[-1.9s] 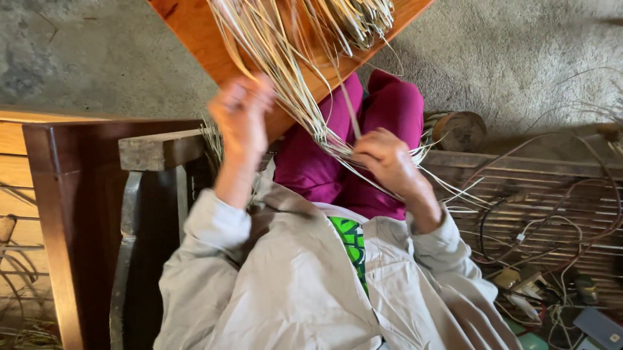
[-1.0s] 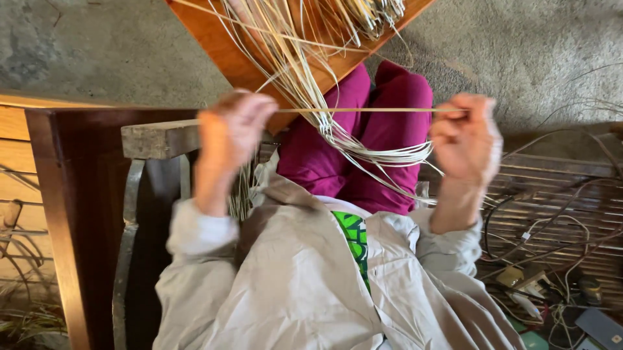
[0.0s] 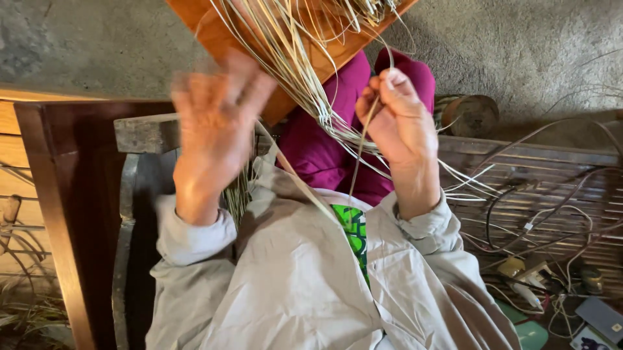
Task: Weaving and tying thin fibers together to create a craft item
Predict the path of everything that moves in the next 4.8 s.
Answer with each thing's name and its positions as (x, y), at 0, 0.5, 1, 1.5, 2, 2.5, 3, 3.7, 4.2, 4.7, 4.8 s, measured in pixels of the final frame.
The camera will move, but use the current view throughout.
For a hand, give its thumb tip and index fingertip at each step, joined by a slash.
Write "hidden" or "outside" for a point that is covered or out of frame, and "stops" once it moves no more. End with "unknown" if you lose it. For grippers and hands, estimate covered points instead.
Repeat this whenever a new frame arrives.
woven bundle of pale fibers: (326, 119) (326, 119) (326, 119) (326, 119) (324, 117) (326, 116) (320, 125) (308, 113) (319, 118) (324, 122) (325, 122)
single thin fiber strand: (374, 105) (390, 60) (352, 97) (322, 109) (348, 109) (376, 91) (379, 90) hidden hidden hidden hidden
left hand: (239, 87)/(245, 78) (288, 84)/(284, 64) (326, 121)/(332, 111) (302, 105)/(311, 93) (316, 113)/(313, 113) (320, 113)/(314, 112) (315, 127)/(308, 124) (311, 125)/(307, 127) (316, 124)/(317, 121) (322, 126)/(322, 123) (322, 125)/(321, 122)
right hand: (390, 80)/(398, 75) (389, 79)/(401, 71) (385, 81)/(401, 77) (342, 110)/(350, 109) (372, 109)/(371, 111) (336, 141)/(336, 126) (328, 144)/(320, 135) (310, 119)/(304, 113) (316, 131)/(316, 129) (320, 139)/(321, 135) (321, 138)/(322, 136)

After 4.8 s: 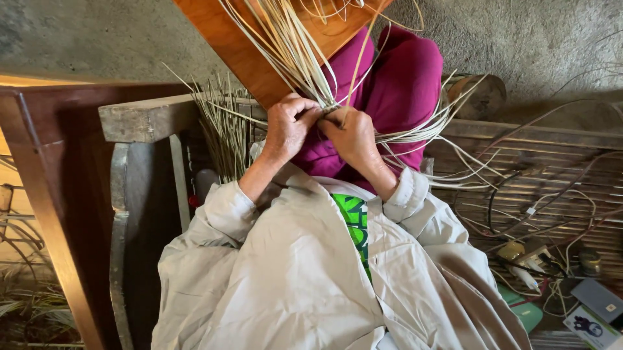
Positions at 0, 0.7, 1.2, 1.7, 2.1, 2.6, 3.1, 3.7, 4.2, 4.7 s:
left hand: (322, 111)/(322, 108) (321, 111)/(320, 109) (321, 116)/(317, 114) (319, 113)/(319, 111) (315, 110)/(311, 115) (322, 112)/(318, 114) (323, 113)/(319, 112) (326, 117)/(325, 112) (326, 118)/(322, 115) (324, 115)/(319, 113)
right hand: (321, 125)/(322, 122) (325, 128)/(325, 122) (330, 113)/(320, 101) (316, 108)/(311, 99) (319, 125)/(321, 119) (326, 122)/(331, 122) (329, 129)/(325, 124) (335, 119)/(323, 110) (329, 113)/(325, 104) (325, 130)/(329, 121)

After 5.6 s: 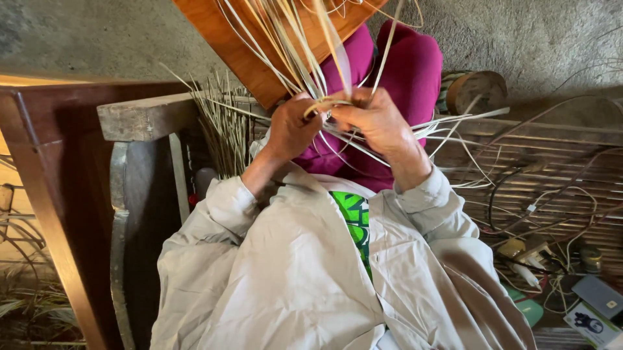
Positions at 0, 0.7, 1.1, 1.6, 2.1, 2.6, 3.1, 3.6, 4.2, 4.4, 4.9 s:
single thin fiber strand: hidden hidden hidden hidden hidden hidden outside outside (333, 93) (341, 86) (342, 99)
left hand: (323, 121)/(322, 119) (326, 110)/(321, 111) (324, 108)/(319, 114) (276, 24)/(281, 40) (306, 119)/(303, 118) (323, 111)/(311, 118) (324, 111)/(304, 126) (323, 112)/(311, 120) (341, 101)/(340, 99) (272, 68)/(280, 82) (201, 90)/(253, 91)
right hand: (325, 117)/(327, 115) (404, 125)/(404, 111) (374, 147)/(378, 139) (337, 133)/(333, 126) (335, 130)/(327, 124) (369, 71)/(364, 74) outside outside (339, 112)/(336, 108) (379, 98)/(380, 97) (372, 112)/(373, 111)

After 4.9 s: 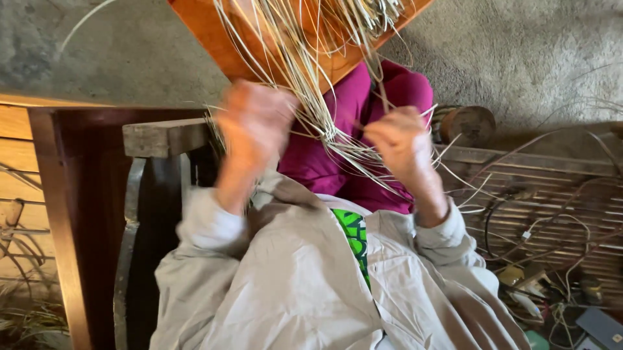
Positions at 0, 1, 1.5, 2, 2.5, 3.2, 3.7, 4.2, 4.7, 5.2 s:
woven bundle of pale fibers: (329, 135) (330, 129) (332, 130) (325, 126) (321, 122) (328, 132) (326, 129) (328, 132) (330, 134) (333, 131)
single thin fiber strand: (341, 117) (393, 107) (387, 110) hidden hidden hidden hidden hidden hidden hidden
left hand: (218, 102)/(262, 106) (320, 129)/(320, 127) (327, 134)/(323, 131) (322, 134)/(323, 133) (321, 133)/(322, 126) (327, 134)/(329, 134) (325, 137)/(327, 135) (331, 141)/(328, 138) (334, 136)/(327, 142) (334, 133)/(327, 135)
right hand: (368, 131)/(369, 130) (383, 140)/(376, 135) (332, 165)/(335, 138) (326, 135)/(322, 130) (321, 125)/(325, 123) (335, 133)/(330, 136) (327, 132)/(331, 131) (327, 130)/(332, 130) (341, 148)/(345, 153) (334, 157)/(331, 129)

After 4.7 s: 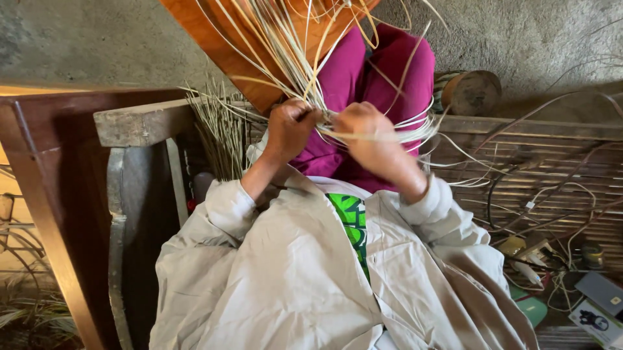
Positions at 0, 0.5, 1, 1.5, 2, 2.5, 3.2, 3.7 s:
single thin fiber strand: hidden hidden hidden hidden (361, 28) (350, 70) (371, 58) (336, 80)
left hand: (324, 117)/(317, 123) (324, 114)/(317, 115) (321, 108)/(311, 116) (264, 29)/(273, 43) (220, 30)/(208, 18) (346, 90)/(348, 89) (252, 42)/(246, 46) (343, 103)/(337, 102)
right hand: (333, 129)/(338, 134) (326, 140)/(321, 110) (443, 97)/(514, 67) (336, 136)/(334, 136) (374, 56)/(375, 41) (353, 102)/(350, 100) (388, 108)/(381, 101) (337, 115)/(333, 101)

